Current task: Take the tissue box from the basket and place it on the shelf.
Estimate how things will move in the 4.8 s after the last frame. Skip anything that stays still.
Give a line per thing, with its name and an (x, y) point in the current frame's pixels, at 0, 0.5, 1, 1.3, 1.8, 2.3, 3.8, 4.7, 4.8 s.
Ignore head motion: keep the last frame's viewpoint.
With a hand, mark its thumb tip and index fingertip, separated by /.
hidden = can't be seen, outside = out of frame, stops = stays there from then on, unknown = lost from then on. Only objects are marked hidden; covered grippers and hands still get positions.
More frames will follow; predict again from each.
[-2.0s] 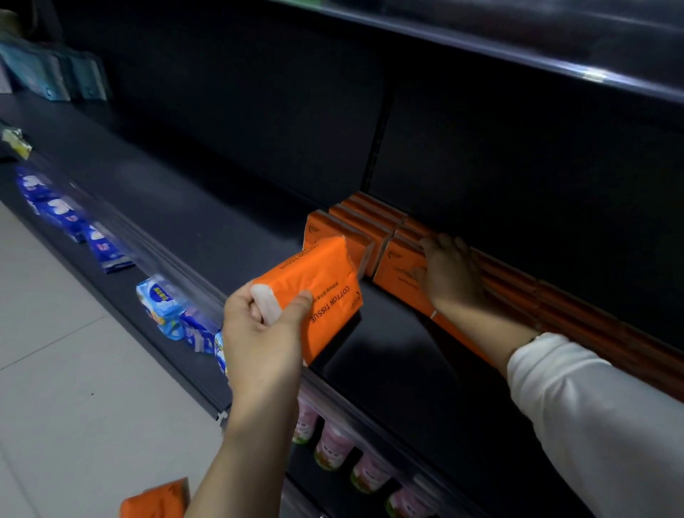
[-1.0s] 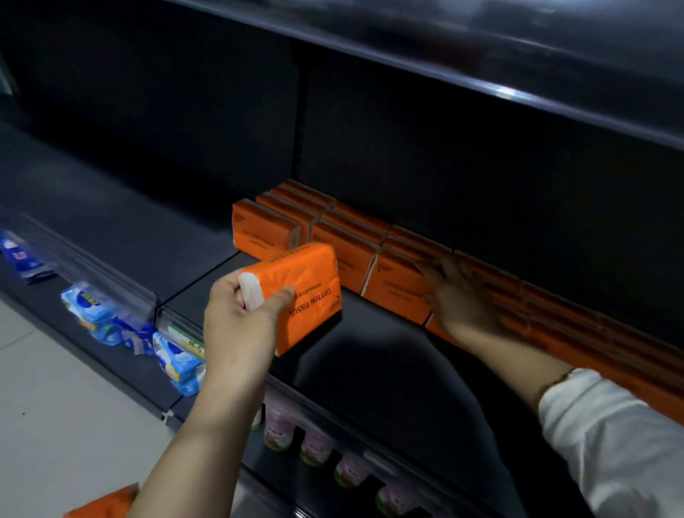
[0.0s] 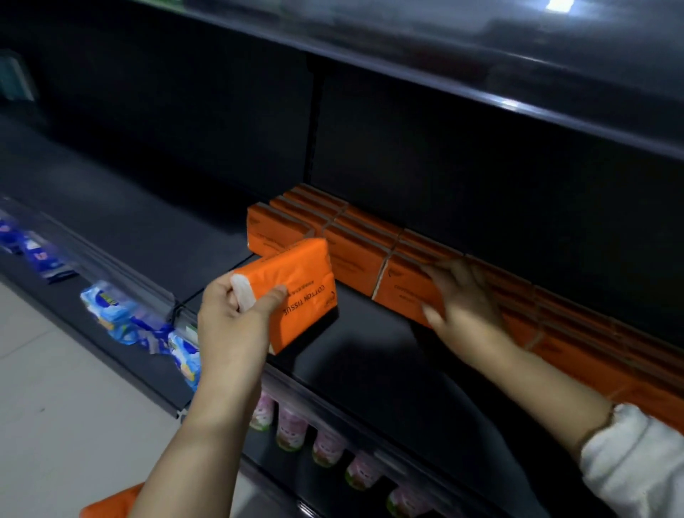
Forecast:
orange tissue pack: (289, 293) (184, 273) (208, 282) (230, 284) (268, 268) (257, 250) (284, 260) stops
left hand: (282, 283)/(259, 274) (183, 265)/(164, 272) (197, 279)/(187, 274) (207, 279)/(197, 272) (244, 301)/(222, 289) (244, 307)/(239, 296) (473, 455)/(472, 420) outside outside
right hand: (426, 314)/(424, 270) (279, 241)/(273, 205) (296, 237)/(287, 206) (308, 211)/(306, 204) (273, 280)/(287, 234) (267, 248)/(267, 210) outside outside outside

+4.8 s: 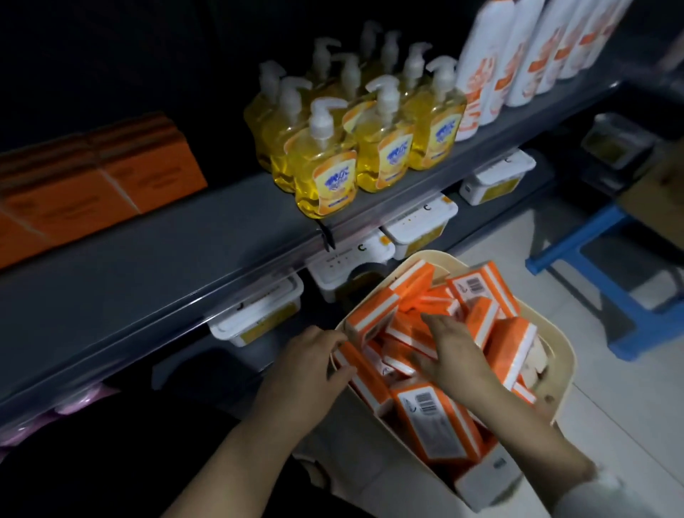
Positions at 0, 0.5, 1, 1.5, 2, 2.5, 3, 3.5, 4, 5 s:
orange tissue pack: (413, 334) (407, 330) (364, 311) (313, 315) (231, 300) outside outside outside outside outside
orange tissue pack: (400, 358) (400, 358) (400, 358) (397, 350) (323, 241) outside outside outside outside outside
left hand: (359, 359)/(355, 332) (349, 341)/(343, 322) (365, 317)/(351, 302) (312, 316)/(289, 303) (230, 292)/(219, 291) outside outside outside outside outside
right hand: (408, 350)/(420, 308) (391, 324)/(401, 310) (390, 279)/(375, 270) (388, 368)/(399, 344) (335, 261)/(341, 240) outside outside outside outside outside

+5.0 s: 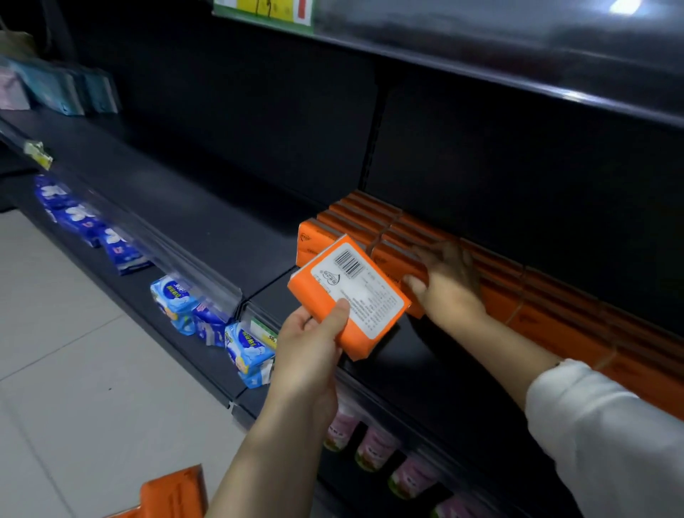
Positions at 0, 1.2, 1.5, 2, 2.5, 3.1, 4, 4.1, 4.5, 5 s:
orange tissue pack: (348, 296) (472, 354) (485, 355) (472, 316) (471, 315) (449, 312) outside stops
left hand: (346, 300)/(345, 293) (454, 377)/(422, 338) (435, 397)/(422, 370) (429, 407)/(425, 372) (434, 414)/(427, 379) (432, 408)/(423, 375) outside outside unknown
right hand: (408, 273)/(415, 242) (482, 369)/(472, 343) (494, 370)/(494, 330) (491, 323)/(493, 291) (483, 319)/(493, 284) (439, 285)/(432, 258) unknown

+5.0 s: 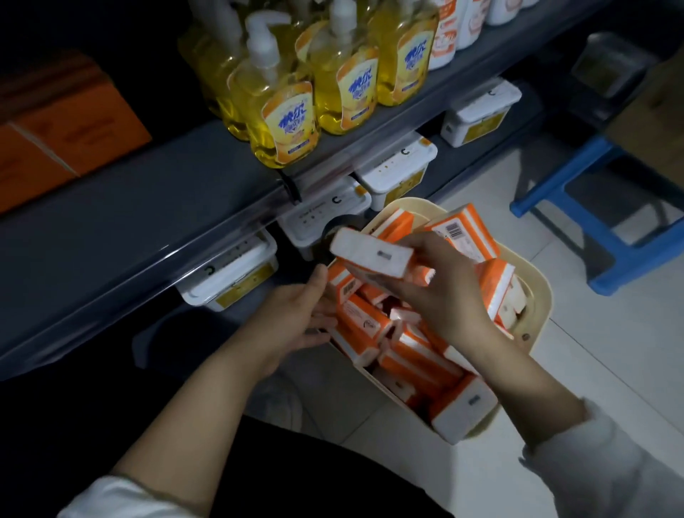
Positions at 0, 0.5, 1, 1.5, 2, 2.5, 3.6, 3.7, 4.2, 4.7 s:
orange tissue pack: (376, 260) (269, 262) (269, 265) (267, 268) (149, 229) outside outside outside outside outside
orange tissue pack: (343, 280) (343, 280) (345, 272) (360, 275) (265, 224) outside outside outside outside outside
left hand: (329, 265)/(342, 291) (254, 268)/(244, 255) (254, 269)/(242, 259) (254, 270)/(238, 252) (129, 249)/(89, 220) outside outside outside outside outside
right hand: (379, 272)/(393, 243) (345, 274)/(369, 245) (333, 257)/(342, 268) (366, 281)/(361, 272) (273, 242)/(260, 213) outside outside outside outside outside

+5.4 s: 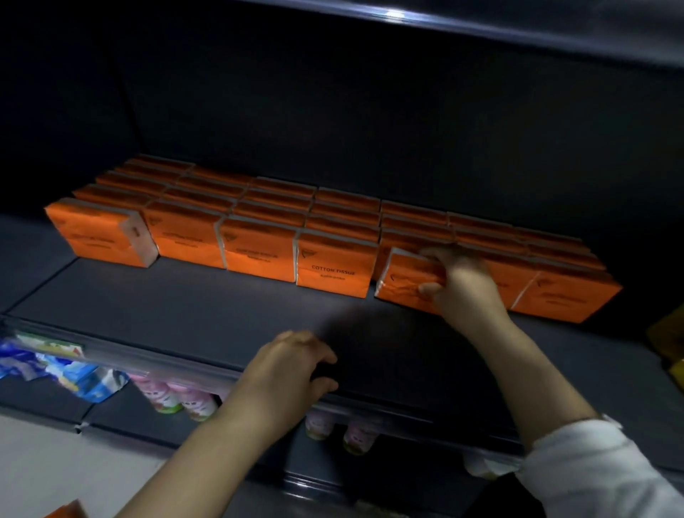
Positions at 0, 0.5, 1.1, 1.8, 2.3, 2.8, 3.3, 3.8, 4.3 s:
left hand: (343, 369)/(343, 341) (339, 394)/(335, 388) (430, 422)/(423, 399) outside outside outside outside outside outside
right hand: (421, 282)/(421, 243) (412, 273)/(414, 238) (578, 410)/(583, 371) outside outside outside outside outside outside

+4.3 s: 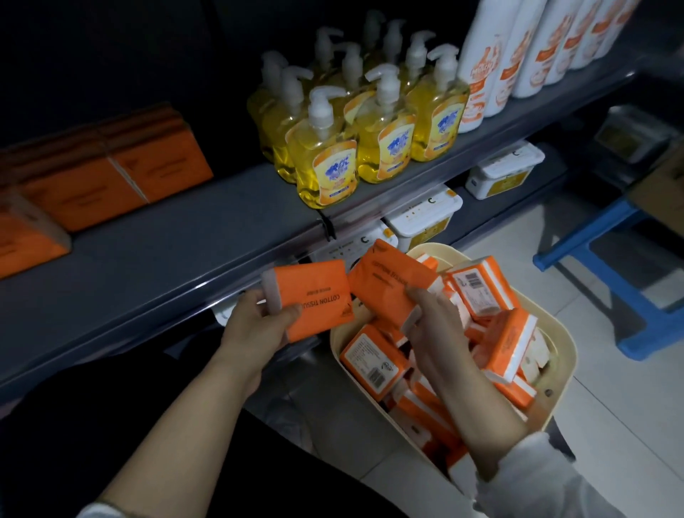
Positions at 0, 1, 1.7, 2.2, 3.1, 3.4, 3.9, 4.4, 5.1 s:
orange tissue pack: (310, 299) outside outside outside outside outside (51, 219) (109, 179) (92, 180)
orange tissue pack: (392, 283) (28, 268) (35, 258) (114, 210) (51, 206) stops
left hand: (300, 306)/(287, 288) outside outside outside outside outside (41, 342)/(53, 339) (47, 341)/(61, 340) (48, 349)/(64, 345)
right hand: (405, 287)/(400, 280) (86, 259)/(84, 246) (77, 253)/(67, 221) (132, 202)/(133, 162) outside outside (161, 216)/(131, 183) (170, 170)/(151, 143) (159, 187)/(152, 158)

